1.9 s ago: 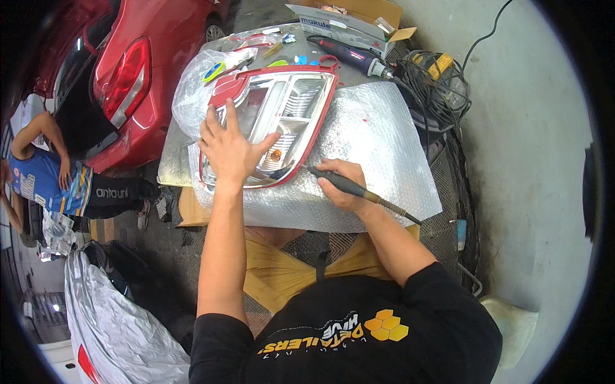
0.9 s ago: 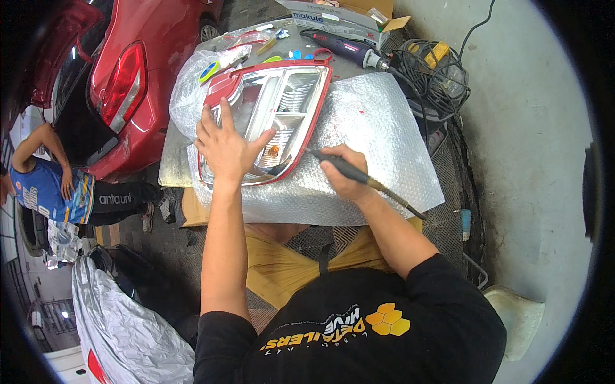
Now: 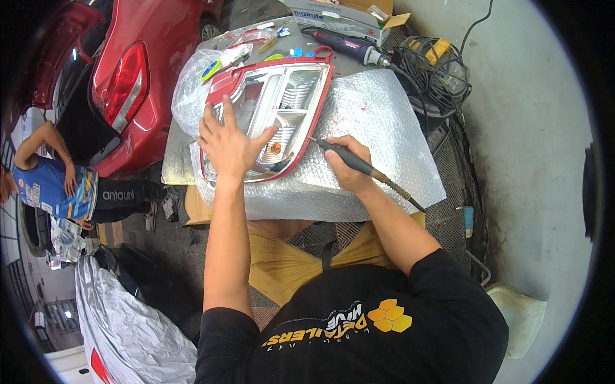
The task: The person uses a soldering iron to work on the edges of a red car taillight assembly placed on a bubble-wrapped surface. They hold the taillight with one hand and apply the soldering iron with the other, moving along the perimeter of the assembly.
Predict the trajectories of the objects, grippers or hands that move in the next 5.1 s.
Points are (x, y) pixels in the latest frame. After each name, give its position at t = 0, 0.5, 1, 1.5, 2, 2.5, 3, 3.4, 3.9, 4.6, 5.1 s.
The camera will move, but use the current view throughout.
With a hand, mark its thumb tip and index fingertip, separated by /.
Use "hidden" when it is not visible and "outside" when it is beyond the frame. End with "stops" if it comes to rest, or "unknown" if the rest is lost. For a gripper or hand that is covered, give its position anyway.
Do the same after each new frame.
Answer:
red and chrome car taillight: (270, 117) (269, 117) (270, 117) (269, 117) (267, 117) (266, 117) (266, 119) (263, 111) (266, 122) (262, 130) (266, 129)
black corded soldering iron: (352, 159) (345, 172) (348, 167) (351, 163) (348, 168) (351, 153) (360, 151) (359, 143) (365, 143) (368, 159) (364, 155)
right hand: (328, 155)/(328, 146) (322, 165)/(321, 153) (324, 162)/(323, 152) (324, 163)/(323, 153) (325, 163)/(324, 153) (328, 150)/(327, 140) (342, 149)/(338, 142) (339, 141)/(338, 134) (343, 141)/(342, 132) (343, 155)/(342, 146) (339, 150)/(339, 140)

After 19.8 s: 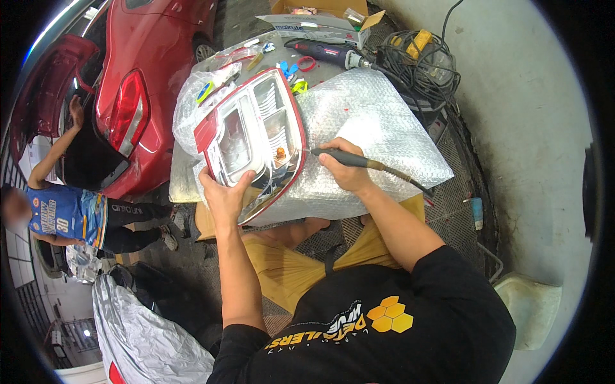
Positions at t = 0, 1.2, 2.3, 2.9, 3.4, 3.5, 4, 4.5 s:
black corded soldering iron: (347, 158) (354, 152) (362, 146) (365, 140) (369, 141) (367, 138) (357, 140) (359, 140)
left hand: (251, 172)/(209, 166) (249, 173)/(211, 166) (316, 185)/(295, 164) (230, 169)/(211, 166) (231, 158)/(216, 144) (231, 157)/(213, 142) stops
right hand: (322, 157)/(321, 152) (329, 150)/(326, 146) (340, 140)/(335, 135) (344, 136)/(340, 128) (343, 136)/(342, 130) (342, 134)/(340, 128) (333, 139)/(332, 136) (333, 142)/(332, 139)

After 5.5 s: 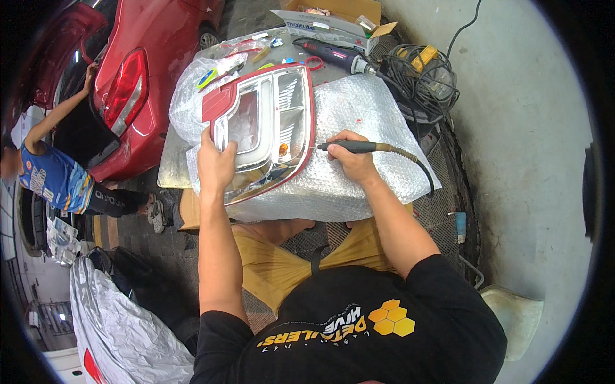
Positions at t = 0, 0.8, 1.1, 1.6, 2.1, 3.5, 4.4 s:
black corded soldering iron: (355, 146) (368, 146) (348, 159) (346, 158) (344, 166) (342, 173) (346, 169)
left hand: (231, 141)/(210, 125) (249, 157)/(217, 127) (245, 161)/(214, 131) (244, 161)/(213, 133) (246, 160)/(215, 134) stops
right hand: (330, 146)/(329, 144) (341, 141)/(339, 136) (324, 156)/(325, 150) (322, 155)/(322, 148) (320, 165)/(320, 159) (316, 175)/(316, 167) (320, 170)/(320, 161)

